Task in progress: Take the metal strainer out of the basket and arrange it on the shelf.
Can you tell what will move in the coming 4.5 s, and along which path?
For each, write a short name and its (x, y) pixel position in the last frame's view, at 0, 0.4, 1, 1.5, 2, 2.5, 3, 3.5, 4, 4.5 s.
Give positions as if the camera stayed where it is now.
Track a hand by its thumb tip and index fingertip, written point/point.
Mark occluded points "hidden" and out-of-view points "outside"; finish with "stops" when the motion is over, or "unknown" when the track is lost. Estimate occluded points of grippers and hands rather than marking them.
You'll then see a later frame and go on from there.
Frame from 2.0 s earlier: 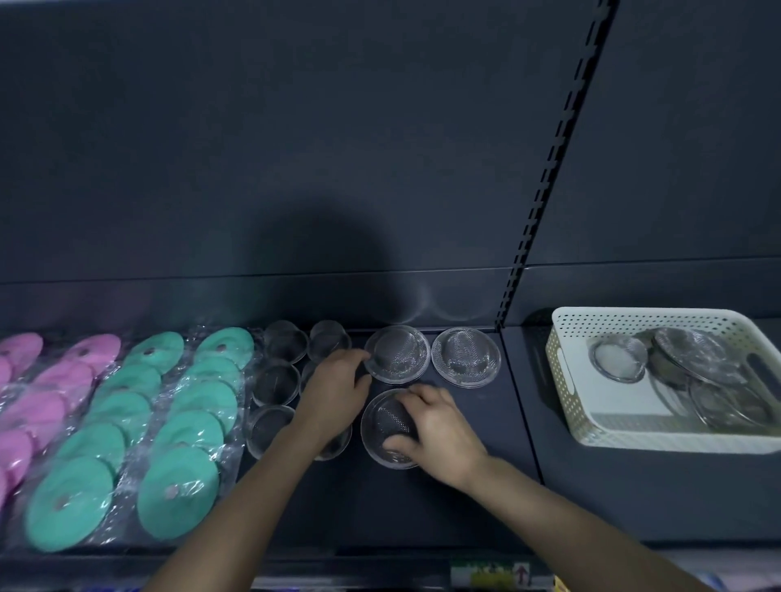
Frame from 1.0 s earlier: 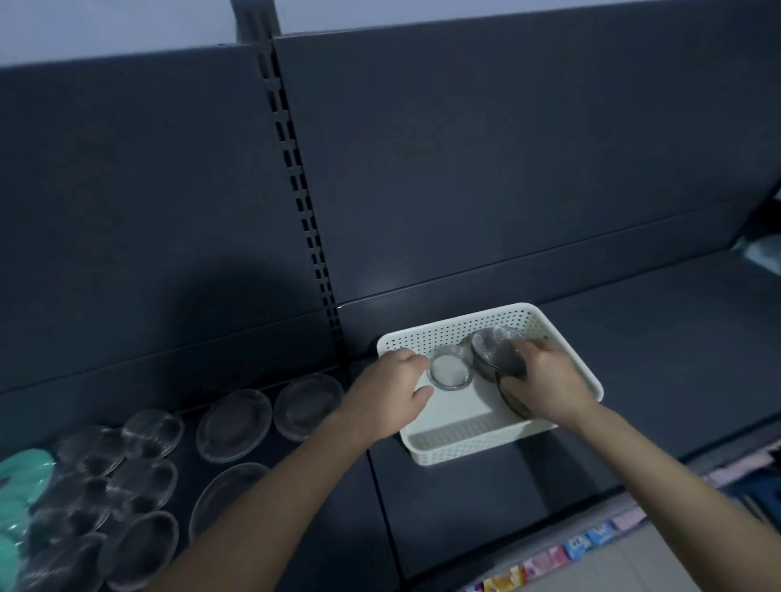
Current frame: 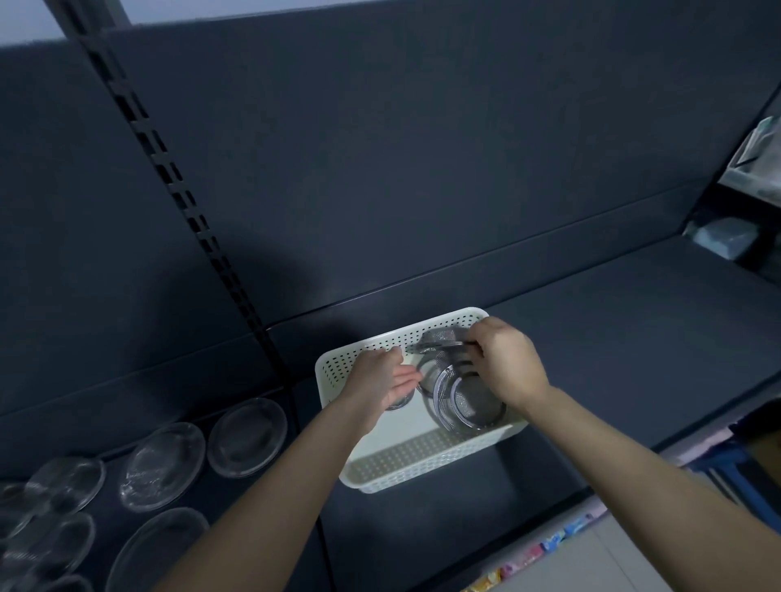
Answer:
large metal mesh strainer: (442, 341) (396, 343) (326, 347) (290, 385) (99, 514) outside outside outside outside outside
large metal mesh strainer: hidden hidden hidden hidden hidden hidden (166, 569) (261, 583) outside (273, 590)
large metal mesh strainer: (470, 398) (470, 398) (437, 368) (406, 340) (235, 500) (250, 518) (244, 508) stops
left hand: (399, 350)/(405, 362) (372, 357)/(377, 354) (305, 362)/(306, 363) (260, 396)/(265, 395) (54, 536)/(68, 534) outside outside outside outside outside
right hand: (476, 347)/(457, 339) (436, 358)/(425, 341) (442, 378)/(440, 366) (430, 309)/(424, 300) (285, 460)/(266, 480) (272, 485)/(282, 503) outside/(141, 524) outside/(224, 556) outside/(226, 558) outside/(237, 551)

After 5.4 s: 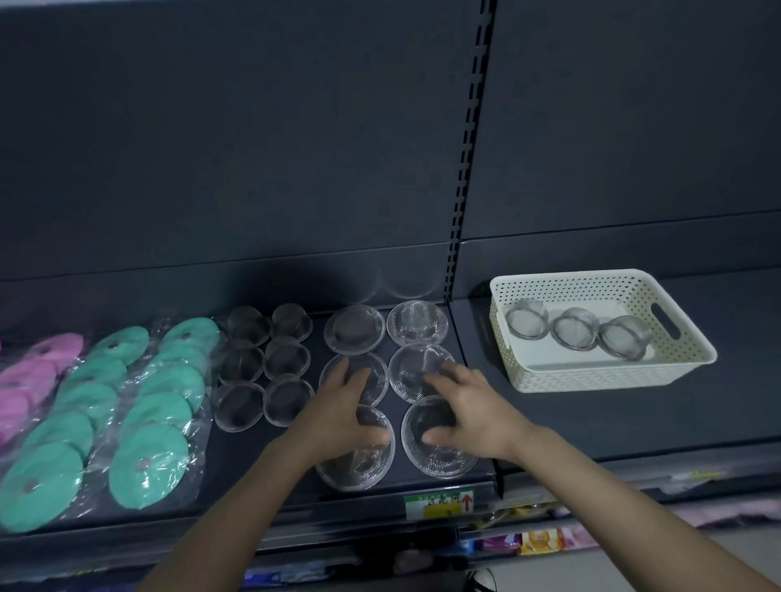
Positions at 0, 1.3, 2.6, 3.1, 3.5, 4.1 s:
small metal mesh strainer: (527, 320) (535, 323) (534, 298) (520, 290) (426, 311) (247, 438)
small metal mesh strainer: (575, 330) (575, 330) (573, 326) (570, 298) (482, 299) (307, 411)
small metal mesh strainer: (624, 338) (619, 335) (574, 321) (574, 293) (486, 294) (309, 405)
left hand: (394, 433)/(369, 359) (535, 323)/(536, 309) (542, 306)/(535, 266) (528, 302)/(522, 257) (434, 323)/(419, 274) (251, 451)/(245, 394)
right hand: (422, 436)/(422, 368) (625, 337)/(623, 334) (574, 339)/(564, 301) (564, 305)/(573, 266) (469, 319)/(481, 270) (294, 433)/(301, 372)

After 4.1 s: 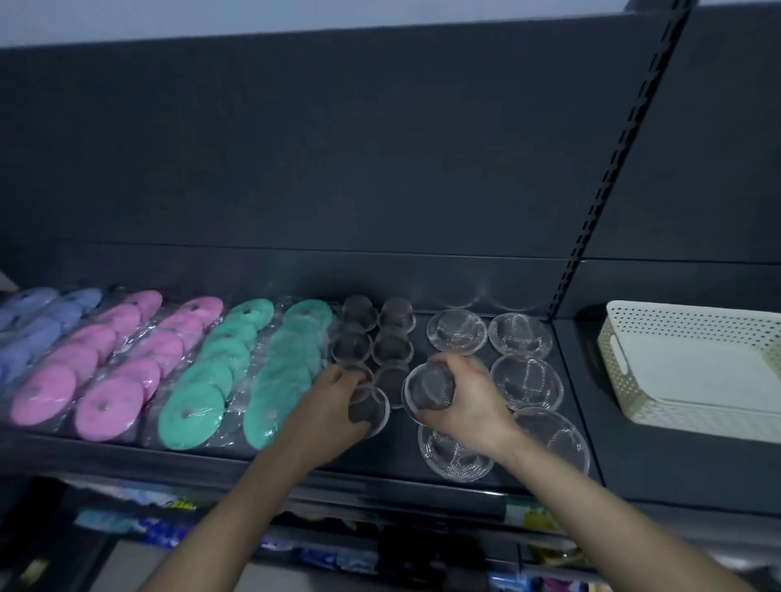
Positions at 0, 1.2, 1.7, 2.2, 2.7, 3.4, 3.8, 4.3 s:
small metal mesh strainer: (365, 410) (339, 426) (339, 427) (338, 428) (338, 430) (337, 428) hidden hidden
small metal mesh strainer: (428, 394) (389, 429) stops
small metal mesh strainer: (431, 389) (393, 422) (389, 425) stops
left hand: (373, 421)/(369, 370) (349, 434)/(350, 383) (347, 437)/(349, 386) (349, 435)/(349, 387) (346, 438)/(348, 388) (356, 429)/(348, 382) (385, 442)/(381, 383) (393, 439)/(386, 382)
right hand: (416, 412)/(424, 358) (385, 443)/(396, 384) (391, 443)/(389, 383) (394, 441)/(376, 385) (395, 445)/(375, 387) (401, 417)/(404, 377) (436, 453)/(441, 400) (434, 449)/(447, 399)

